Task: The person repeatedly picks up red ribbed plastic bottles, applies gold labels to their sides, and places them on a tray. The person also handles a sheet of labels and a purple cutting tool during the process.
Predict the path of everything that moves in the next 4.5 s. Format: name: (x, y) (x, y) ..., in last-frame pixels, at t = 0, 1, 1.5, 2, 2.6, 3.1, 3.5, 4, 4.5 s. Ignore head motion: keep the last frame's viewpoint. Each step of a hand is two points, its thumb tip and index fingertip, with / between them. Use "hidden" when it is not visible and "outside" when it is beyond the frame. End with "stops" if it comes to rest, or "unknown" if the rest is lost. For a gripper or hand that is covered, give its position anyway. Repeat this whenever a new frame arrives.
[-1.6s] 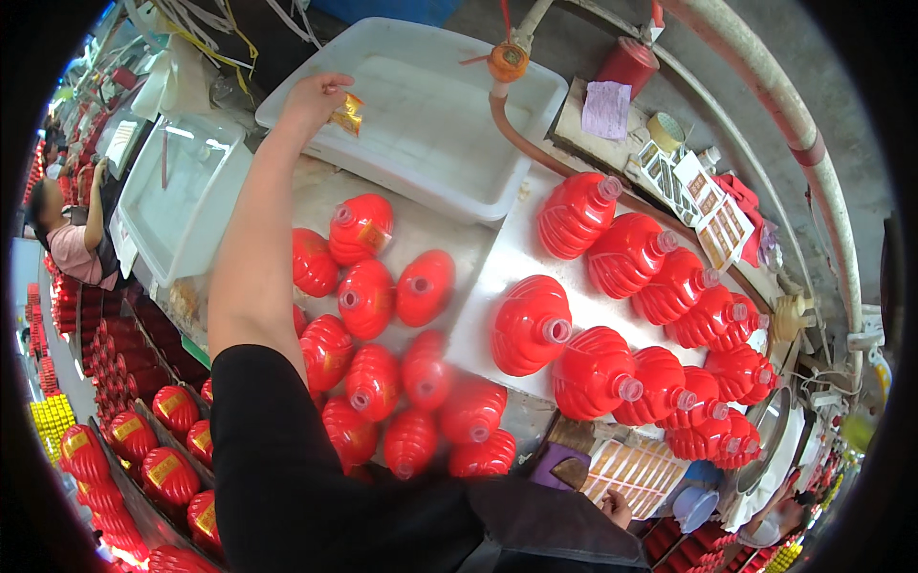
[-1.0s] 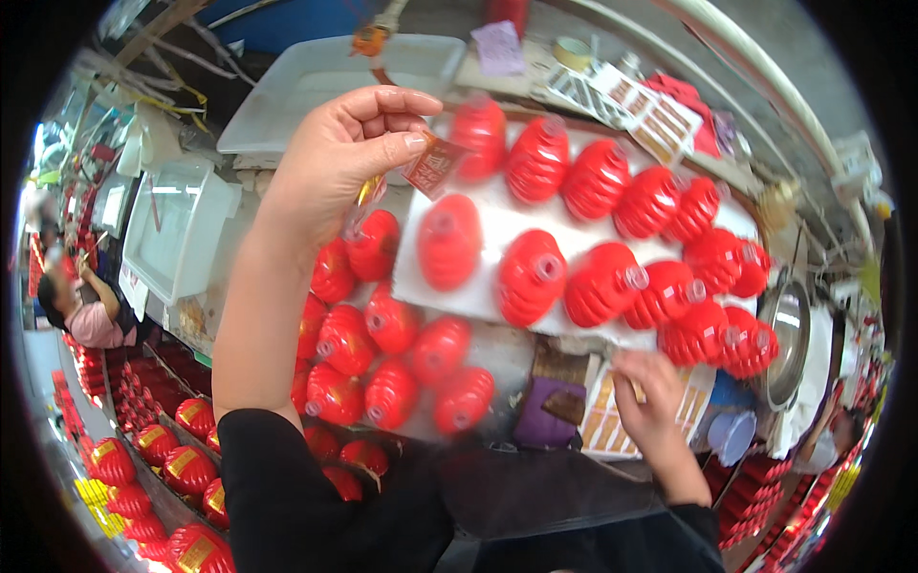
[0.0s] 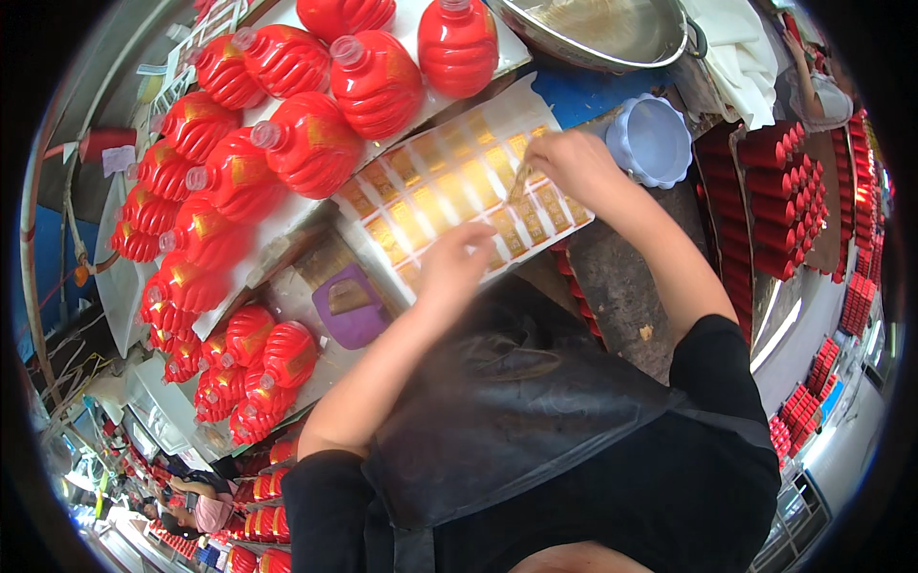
gold foil label: hidden hidden (509, 173) (525, 174) (538, 181) (544, 190) (522, 137) (520, 129) (519, 122)
left hand: (487, 242)/(487, 228) (501, 159)/(507, 142) (483, 136)/(495, 127) (501, 161)/(491, 147) (533, 176)/(525, 154) (537, 179)/(530, 171) (508, 126)/(501, 119) (515, 137)/(522, 115) (500, 140)/(496, 116)
right hand: (532, 161)/(533, 158) (518, 107)/(519, 100) (518, 181)/(506, 173) (545, 163)/(540, 160) (552, 165)/(539, 174) (546, 173)/(538, 158) (528, 140)/(528, 144) (525, 114)/(532, 116) (554, 170)/(547, 162)

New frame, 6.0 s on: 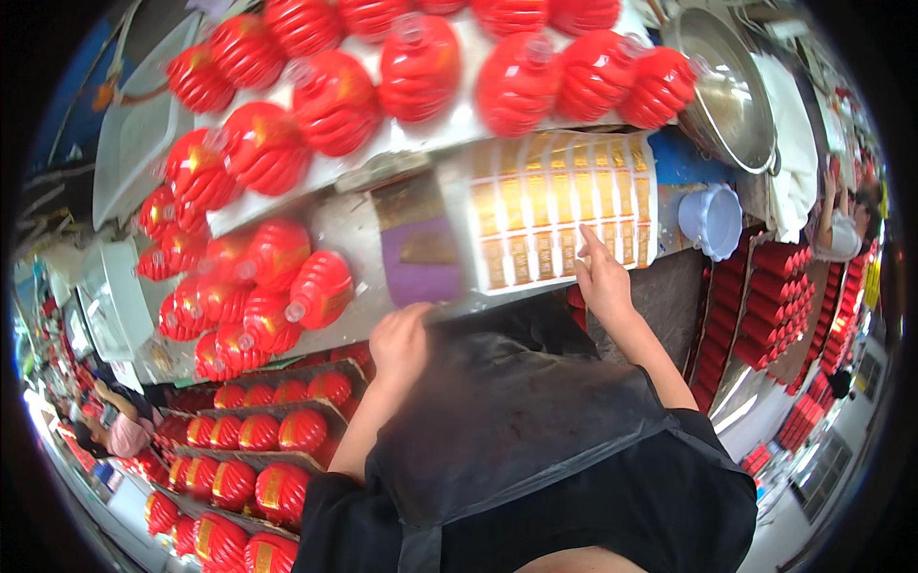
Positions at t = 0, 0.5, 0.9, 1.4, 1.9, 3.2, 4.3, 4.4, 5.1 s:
dark crate with pink and yellow bundle: hidden hidden hidden (444, 452) (444, 452) (472, 426) (410, 380) (407, 379) hidden
left hand: (419, 315)/(426, 304) (387, 313)/(398, 315) (376, 290)/(376, 308) (379, 279)/(378, 309) (378, 277)/(377, 316) (470, 380)/(471, 374) (439, 359)/(452, 342) (439, 342)/(456, 328) (487, 403)/(478, 397)
right hand: (579, 263)/(585, 229) (449, 257)/(431, 219) (440, 258)/(423, 219) (441, 248)/(420, 212) (440, 248)/(419, 212) (444, 292)/(424, 284) (452, 302)/(447, 273) (452, 307)/(440, 278) (442, 323)/(425, 304)

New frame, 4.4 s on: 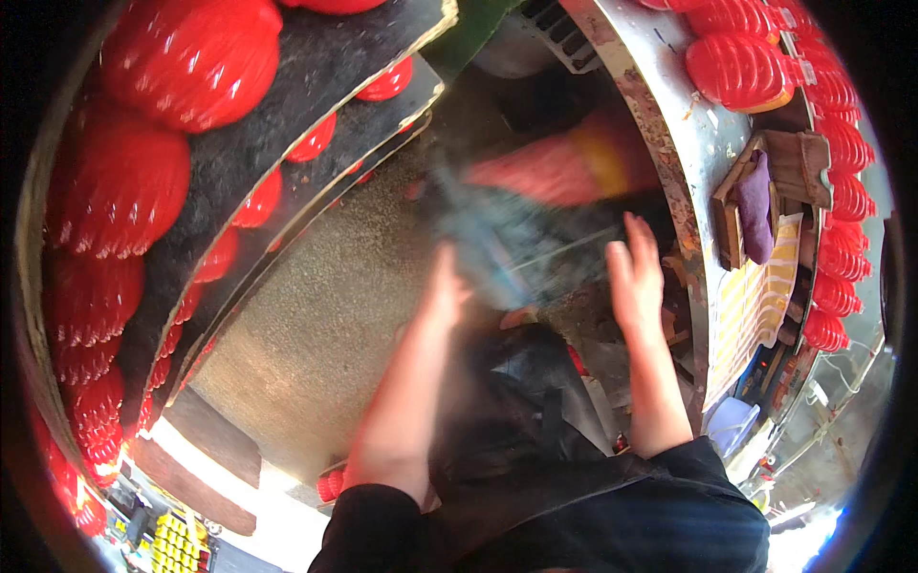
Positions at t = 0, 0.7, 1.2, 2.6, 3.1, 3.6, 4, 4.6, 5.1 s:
red ribbed plastic bottle: outside outside outside (695, 12) outside outside hidden hidden hidden
red ribbed plastic bottle: (734, 16) (734, 16) (734, 16) (764, 42) outside (231, 523) (236, 422) (191, 495) (201, 502)
red ribbed plastic bottle: (742, 70) (742, 70) (742, 70) (787, 149) outside (367, 563) (289, 420) hidden hidden
left hand: (439, 243)/(448, 257) (393, 370)/(385, 351) (689, 90)/(678, 19) unknown
right hand: (608, 244)/(632, 212) (545, 236)/(558, 199) (770, 82)/(791, 73) (793, 62)/(791, 54) unknown

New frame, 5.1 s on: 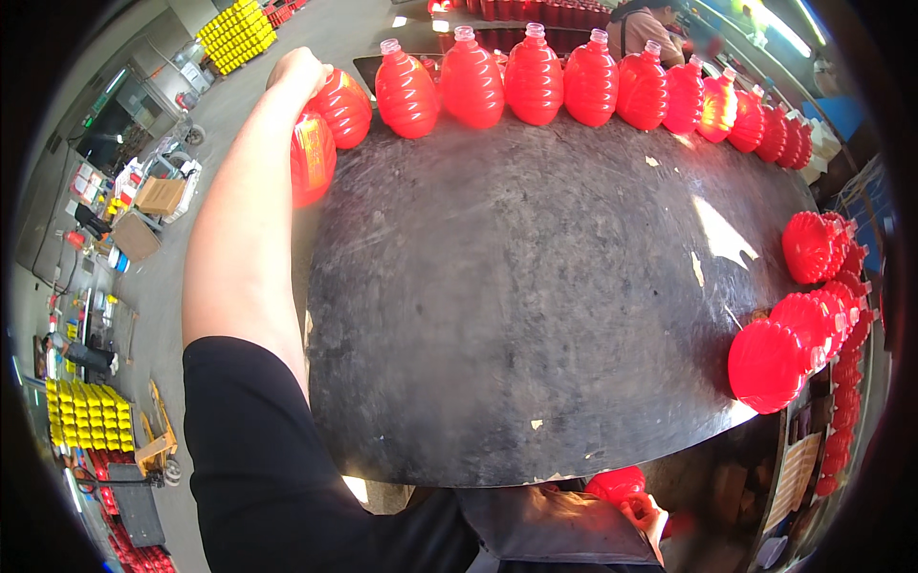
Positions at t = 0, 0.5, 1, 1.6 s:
red ribbed plastic bottle: (308, 158) (320, 151) (336, 152) (355, 160)
red ribbed plastic bottle: (615, 484) (614, 490) (676, 529) (448, 258)
red ribbed plastic bottle: hidden hidden outside (615, 320)
left hand: (329, 65)/(308, 70) (344, 68)/(326, 77) (310, 60)/(306, 77) (336, 111)/(329, 104)
right hand: (623, 504)/(630, 499) (625, 511)/(633, 503) (702, 551)/(706, 539) (507, 179)/(504, 157)

